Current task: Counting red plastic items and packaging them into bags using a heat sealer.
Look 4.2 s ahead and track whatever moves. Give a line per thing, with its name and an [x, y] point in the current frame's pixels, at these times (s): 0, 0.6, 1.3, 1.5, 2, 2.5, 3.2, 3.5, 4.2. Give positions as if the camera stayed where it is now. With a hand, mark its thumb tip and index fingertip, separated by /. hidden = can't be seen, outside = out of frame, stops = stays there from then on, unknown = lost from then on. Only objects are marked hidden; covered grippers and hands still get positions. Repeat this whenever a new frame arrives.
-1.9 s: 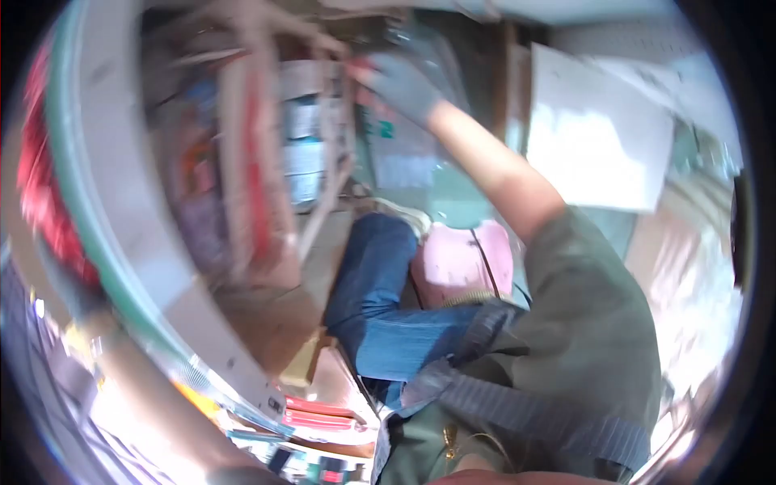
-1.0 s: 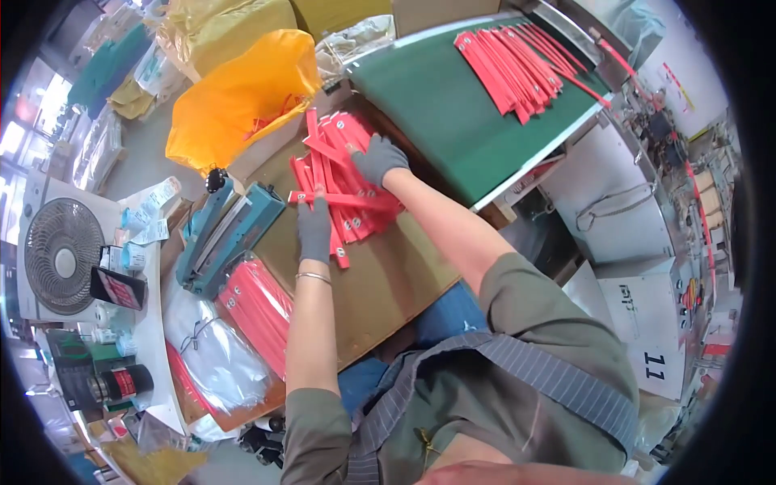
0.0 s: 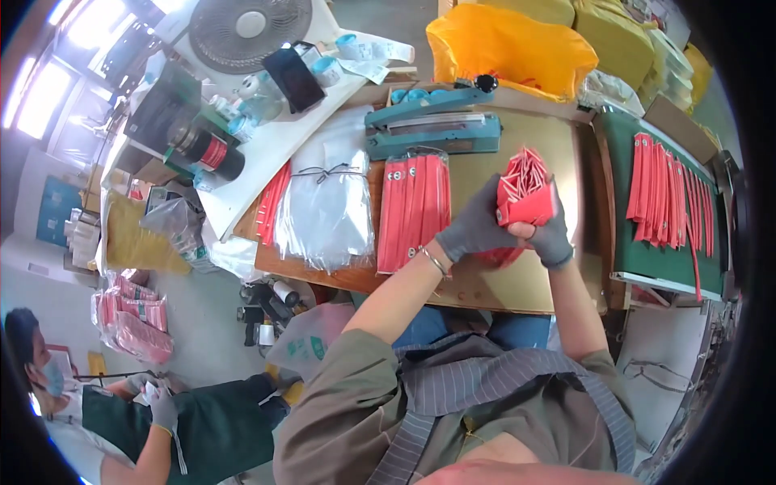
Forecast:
bundle of red paper sleeves: [524, 204] [463, 308] [459, 339] [452, 329] [501, 339] [515, 318] [528, 236] [518, 262] [435, 192]
clear packaging bag: hidden hidden [321, 212] [384, 223] [502, 239] [518, 313] [532, 225] [523, 253] [435, 192]
left hand: [527, 245]/[518, 177] [487, 309]/[502, 262] [306, 200]/[315, 207] [402, 236]/[405, 240] [523, 289]/[503, 286] [503, 308]/[491, 301] [476, 171]/[479, 164] [500, 184]/[499, 158] [423, 155]/[424, 152]
right hand: [510, 230]/[536, 158] [469, 259]/[501, 182] [455, 265]/[440, 254] [436, 254]/[423, 241] [504, 259]/[485, 225] [536, 288]/[543, 284] [571, 196]/[573, 194] [526, 209]/[538, 196] [473, 91]/[480, 86]

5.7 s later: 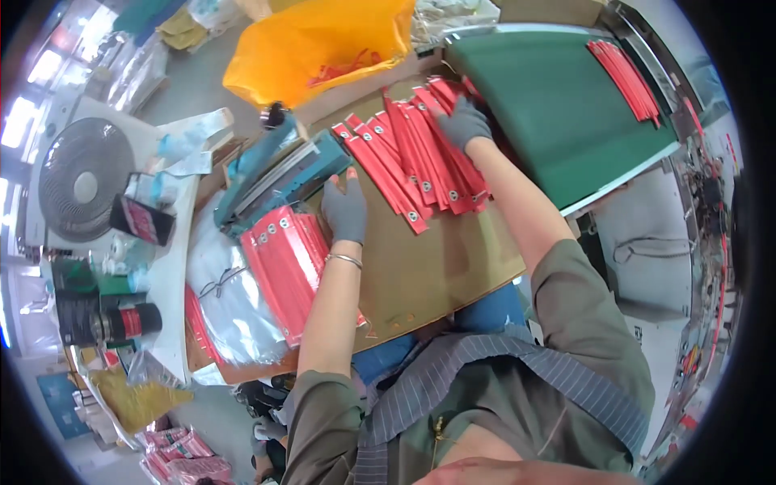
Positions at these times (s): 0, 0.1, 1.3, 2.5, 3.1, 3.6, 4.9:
bundle of red paper sleeves: [418, 152] [410, 156] [427, 370] [433, 369] [439, 337] [376, 263] [374, 297]
clear packaging bag: hidden hidden hidden [323, 294] [419, 309] [367, 238] [370, 264]
left hand: [349, 170]/[339, 177] [356, 161]/[345, 171] [373, 338]/[397, 288] [292, 301]/[293, 293] [455, 378]/[427, 387] [320, 261]/[321, 260] [349, 291]/[358, 264]
right hand: [425, 109]/[454, 94] [430, 104]/[459, 97] [350, 325]/[335, 264] [395, 300]/[367, 277] [448, 330]/[456, 315] [407, 226]/[399, 205] [405, 275]/[429, 241]

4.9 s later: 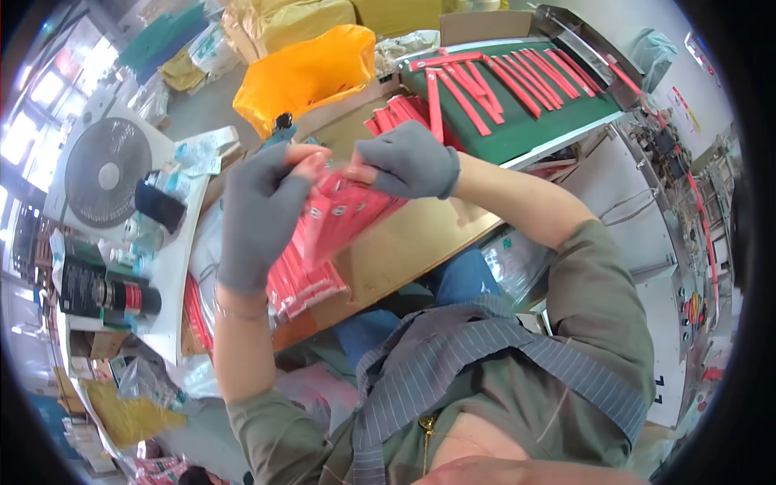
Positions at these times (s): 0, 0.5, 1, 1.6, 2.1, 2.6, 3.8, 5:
bundle of red paper sleeves: [339, 212] [324, 227] [308, 231] [318, 219] [329, 223] stops
clear packaging bag: [339, 206] [321, 220] [308, 231] [318, 219] [329, 223] stops
teal heat sealer: [281, 139] [252, 174] [269, 172] stops
long red sleeve strip: [446, 59] [446, 59] [446, 59] [343, 87] [344, 179] [362, 240] hidden [456, 236]
left hand: [316, 167]/[322, 158] [301, 196]/[299, 197] [286, 201]/[284, 203] [334, 218]/[311, 204] [360, 191]/[371, 191] [370, 243]/[385, 254] [358, 238]/[365, 240] [454, 253]/[455, 259]
right hand: [356, 181]/[372, 164] [256, 127]/[266, 120] [293, 135]/[300, 135] [363, 77]/[365, 76] [373, 214]/[364, 190] [357, 227]/[352, 230] [574, 97]/[567, 95] [520, 265]/[514, 253]

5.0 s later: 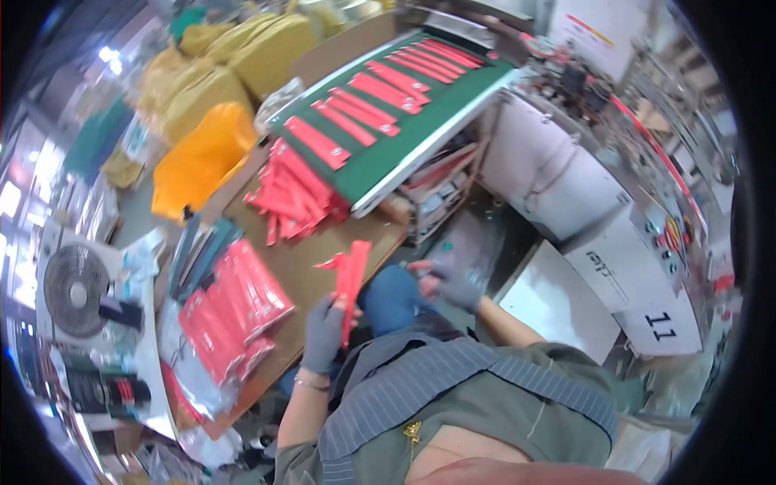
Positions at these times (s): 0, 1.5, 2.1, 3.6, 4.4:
blue roll of labels: hidden [191, 237] [163, 302] [219, 446] [265, 443]
white printed label: hidden hidden hidden [206, 453] [309, 483]
left hand: [339, 300]/[348, 303] [215, 367]/[219, 363] [164, 323]/[175, 301] [216, 464]/[212, 460] outside
right hand: [431, 282]/[424, 270] [191, 230]/[192, 231] [172, 282]/[176, 291] [222, 446]/[214, 439] [257, 440]/[266, 437]

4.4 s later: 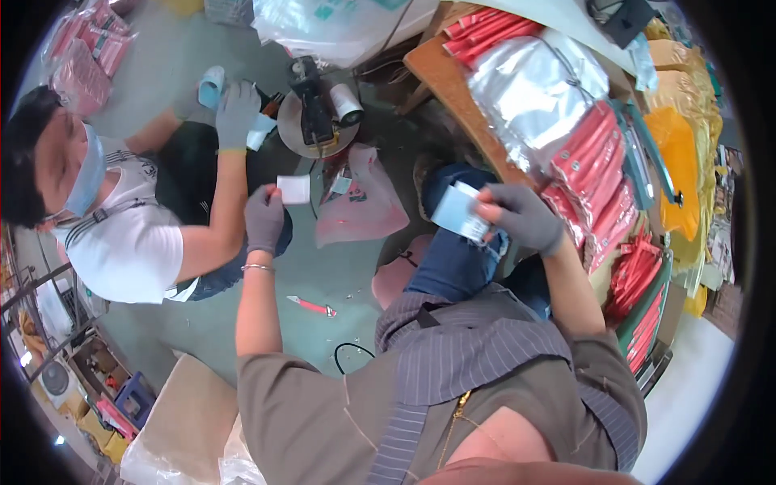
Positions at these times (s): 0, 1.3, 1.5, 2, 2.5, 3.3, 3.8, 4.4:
blue roll of labels: [463, 211] [483, 294] [486, 305] [499, 307] [531, 295] [559, 200] [535, 56] outside
white printed label: [292, 189] [438, 276] [415, 245] [503, 259] [514, 251] [418, 142] [449, 267] [418, 220]
left hand: [280, 189]/[281, 188] [421, 277]/[427, 261] [387, 239]/[391, 225] [483, 253]/[484, 232] [490, 253]/[495, 216] [392, 163]/[388, 121] [430, 272]/[431, 246] [395, 229]/[389, 199]
right hand: [481, 210]/[476, 217] [494, 289]/[489, 286] [496, 298]/[491, 296] [507, 299]/[502, 290] [518, 278]/[560, 242] [566, 214]/[576, 171] [536, 91]/[543, 49] [506, 105]/[512, 59]

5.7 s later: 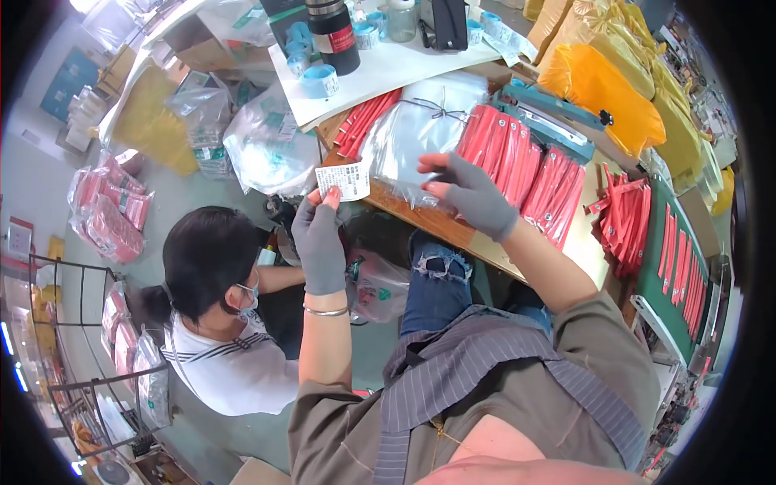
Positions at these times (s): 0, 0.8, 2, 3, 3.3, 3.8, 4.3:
white printed label: [343, 182] [303, 221] [365, 285] [378, 280] hidden hidden hidden
translucent plastic bag with green print: [378, 286] [378, 286] [390, 287] [392, 294] [429, 276] hidden hidden
left hand: [332, 192]/[336, 184] [298, 228]/[301, 222] [378, 288]/[373, 290] [370, 288]/[358, 292] [376, 272]/[363, 257] [605, 210]/[600, 207] [578, 183]/[569, 184]
right hand: [436, 189]/[425, 162] [392, 298]/[366, 256] [397, 248]/[398, 245] [378, 253]/[375, 234] [430, 262]/[423, 245] [651, 289]/[654, 281] [606, 197]/[624, 208]

